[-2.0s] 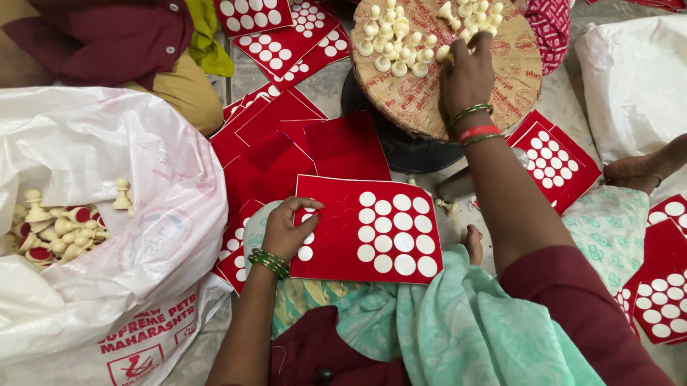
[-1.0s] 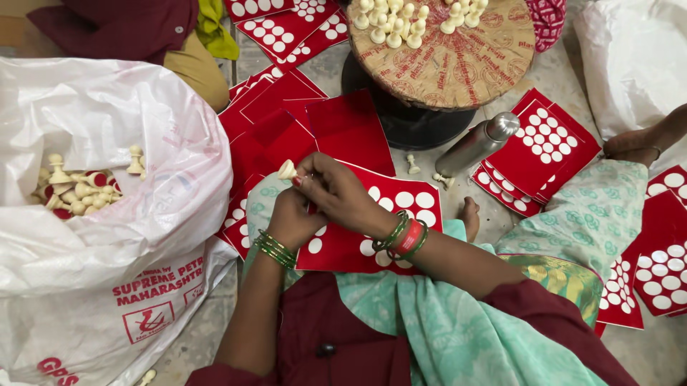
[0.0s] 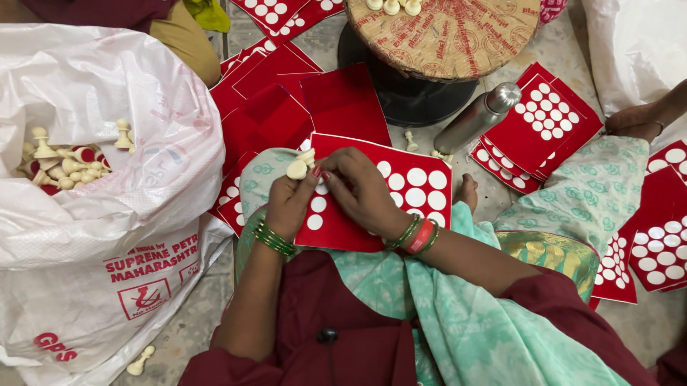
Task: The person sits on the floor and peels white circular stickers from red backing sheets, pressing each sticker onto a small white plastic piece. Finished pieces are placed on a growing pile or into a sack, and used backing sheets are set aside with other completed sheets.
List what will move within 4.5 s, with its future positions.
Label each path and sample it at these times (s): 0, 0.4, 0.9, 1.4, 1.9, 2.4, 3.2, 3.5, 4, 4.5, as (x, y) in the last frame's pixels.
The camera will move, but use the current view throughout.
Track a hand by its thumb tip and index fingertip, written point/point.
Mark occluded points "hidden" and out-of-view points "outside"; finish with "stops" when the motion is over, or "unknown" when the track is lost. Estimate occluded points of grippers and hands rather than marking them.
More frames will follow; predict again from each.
red sticker sheet with white circles: (374, 197) (366, 185) (350, 180) (368, 186) (371, 184) (304, 155) (342, 174) (341, 171) (346, 158) (347, 166)
pair of white chess pawns: (302, 164) (290, 164) (268, 159) (301, 173) (288, 181) (221, 167) (279, 180) (284, 179) (300, 180) (291, 169)
left hand: (314, 172)/(326, 174) (302, 170)/(309, 166) (290, 149)/(280, 153) (325, 168)/(314, 171) (319, 175)/(310, 162) (254, 159)/(242, 151) (309, 171)/(299, 164) (313, 168)/(302, 167) (320, 169)/(299, 170) (314, 166)/(300, 171)
right hand: (326, 178)/(323, 169) (339, 139)/(339, 125) (325, 139)/(323, 105) (332, 179)/(330, 145) (344, 179)/(350, 124) (374, 177)/(371, 154) (324, 178)/(313, 151) (320, 173)/(312, 142) (349, 137)/(350, 126) (341, 136)/(345, 118)

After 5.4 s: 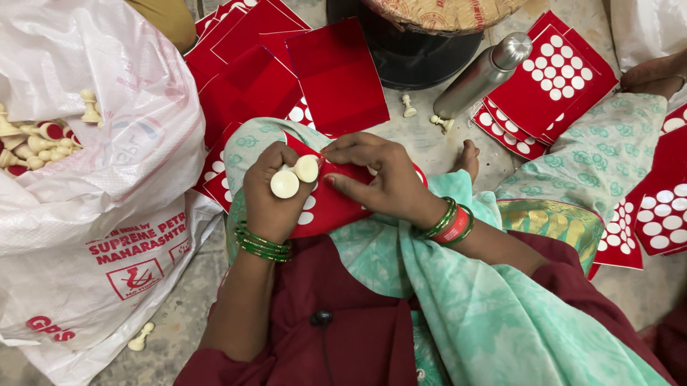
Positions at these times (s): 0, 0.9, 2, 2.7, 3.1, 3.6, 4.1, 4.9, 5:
red sticker sheet with white circles: (343, 188) (371, 171) (378, 176) (372, 170) (372, 165) (361, 173) (356, 191) (382, 153) (383, 150)
pair of white chess pawns: (295, 177) (306, 167) (319, 174) (298, 166) (309, 180) (299, 172) (311, 180) (325, 172) (326, 171)
round red felt sticker: hidden (325, 154) (330, 163) (306, 155) (307, 167) (298, 158) (310, 165) (325, 158) (325, 157)
left hand: (318, 168)/(296, 174) (327, 165)/(323, 158) (331, 170)/(327, 156) (325, 160)/(324, 155) (342, 174)/(321, 179) (334, 175)/(319, 174) (339, 174)/(323, 171) (351, 174)/(336, 166) (349, 170)/(336, 169)
right hand: (332, 180)/(326, 159) (338, 164)/(343, 157) (346, 176)/(332, 151) (374, 141)/(384, 117) (374, 129)/(382, 111) (351, 184)/(348, 151) (352, 190)/(347, 165) (348, 186)/(353, 184) (336, 192)/(341, 190)

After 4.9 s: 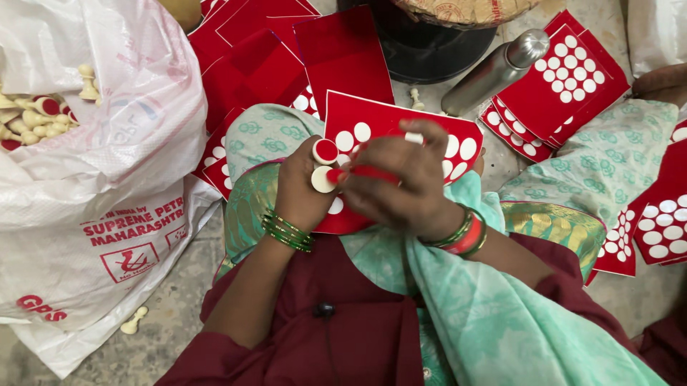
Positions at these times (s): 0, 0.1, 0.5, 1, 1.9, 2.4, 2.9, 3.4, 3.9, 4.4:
red sticker sheet with white circles: (386, 148) (387, 145) (389, 146) (383, 149) (364, 161) (357, 164) (397, 165) (425, 151) (426, 107) (401, 146)
pair of white chess pawns: (324, 165) (325, 165) (328, 166) (320, 166) (291, 164) outside hidden hidden hidden hidden
pair of white chess pawns: hidden hidden hidden hidden hidden hidden hidden hidden (299, 108) (317, 191)
round red felt sticker: (325, 150) (325, 150) (329, 151) (319, 151) (297, 150) hidden hidden hidden hidden hidden
round red felt sticker: (334, 176) (329, 179) (328, 180) (321, 179) (286, 177) hidden hidden hidden hidden hidden
left hand: (352, 169)/(337, 160) (350, 165)/(336, 162) (346, 168)/(336, 158) (341, 167)/(330, 157) (329, 163)/(310, 163) outside unknown
right hand: (349, 182)/(354, 180) (336, 188)/(341, 186) (334, 193)/(337, 188) (348, 219)/(338, 206) (375, 120)/(377, 94) (372, 123)/(376, 124) (415, 129)/(420, 127) (445, 121)/(446, 119) (472, 70)/(474, 75) (416, 85)/(427, 85)

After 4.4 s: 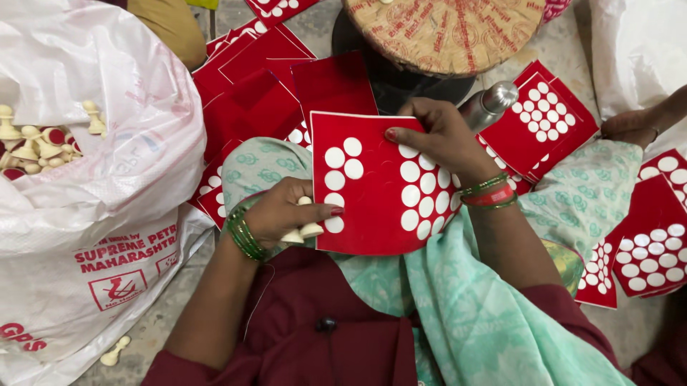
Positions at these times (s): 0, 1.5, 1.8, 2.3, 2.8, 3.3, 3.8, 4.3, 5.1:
red sticker sheet with white circles: (378, 184) (347, 218) (353, 223) (354, 227) (354, 227) (363, 232) (370, 160) (374, 178) (368, 192)
pair of white chess pawns: (302, 223) (315, 236) (320, 241) (320, 244) (323, 246) (324, 246) (325, 228) (335, 232) (341, 246)
round red felt sticker: hidden hidden hidden hidden hidden hidden (345, 220) (337, 220) (345, 236)
left hand: (333, 208)/(333, 212) (334, 214)/(340, 214) (338, 224)/(343, 223) (340, 223)/(347, 221) (342, 223)/(345, 225) (345, 222)/(337, 236) (328, 190)/(330, 197) (338, 194)/(341, 204) (351, 207)/(360, 211)
right hand: (391, 133)/(400, 133) (346, 222)/(342, 199) (351, 225)/(347, 207) (354, 226)/(349, 214) (355, 227)/(350, 215) (363, 218)/(359, 217) (355, 219)/(363, 217) (343, 235)/(346, 229) (353, 228)/(350, 221)

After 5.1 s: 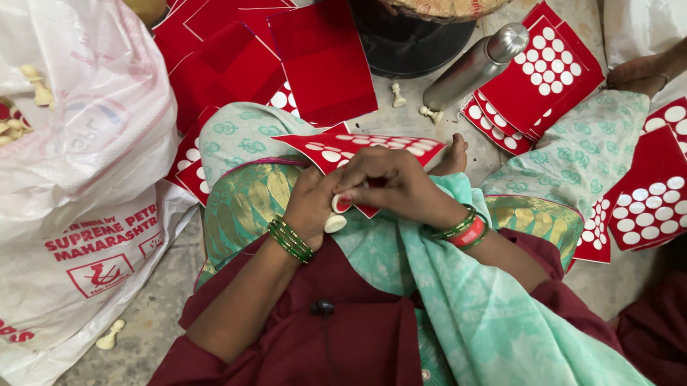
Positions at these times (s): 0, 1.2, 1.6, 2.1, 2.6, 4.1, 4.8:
red sticker sheet with white circles: (365, 153) (347, 182) (347, 180) (346, 175) (344, 172) (343, 145) (342, 144)
pair of white chess pawns: (338, 213) (323, 223) (325, 222) (326, 221) (329, 216) (343, 178) (344, 187)
round red felt sticker: (342, 203) hidden hidden hidden hidden (343, 164) (345, 173)
left hand: (347, 171)/(357, 175) (343, 199)/(350, 202) (345, 196)/(349, 202) (346, 195)/(353, 196) (349, 191)/(352, 193) (344, 144)/(343, 154) (345, 155)/(346, 163)
right hand: (351, 194)/(347, 187) (364, 203)/(353, 175) (363, 208)/(351, 183) (362, 204)/(350, 187) (361, 200)/(353, 183) (355, 202)/(350, 206) (345, 209)/(344, 189)

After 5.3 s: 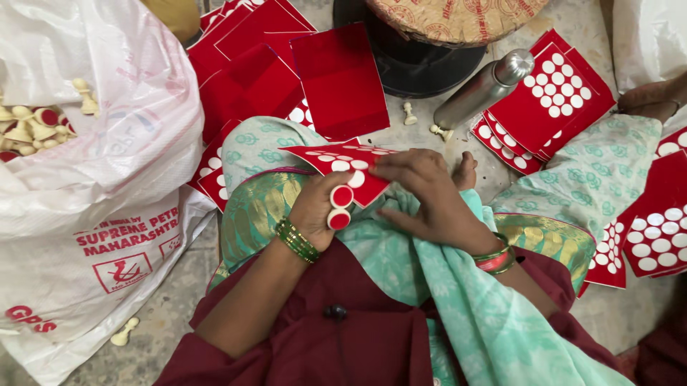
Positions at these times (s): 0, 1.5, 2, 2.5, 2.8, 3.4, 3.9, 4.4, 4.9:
red sticker sheet with white circles: (349, 166) (369, 139) (378, 110) (320, 96) (329, 97) (339, 92) (352, 99) (261, 55) (316, 176)
pair of white chess pawns: hidden hidden hidden hidden hidden outside outside (409, 11) (304, 144)
left hand: (351, 176)/(359, 174) (187, 132)/(201, 113) (341, 143)/(352, 151) (294, 87)/(292, 84) (305, 88)/(305, 90) (318, 92)/(315, 84) (337, 109)/(323, 86) (233, 82)/(213, 62) (276, 156)/(286, 127)
right hand: (387, 210)/(379, 173) (428, 161)/(428, 146) (364, 190)/(365, 165) outside outside outside outside (416, 35)/(414, 35) (321, 152)/(315, 149)

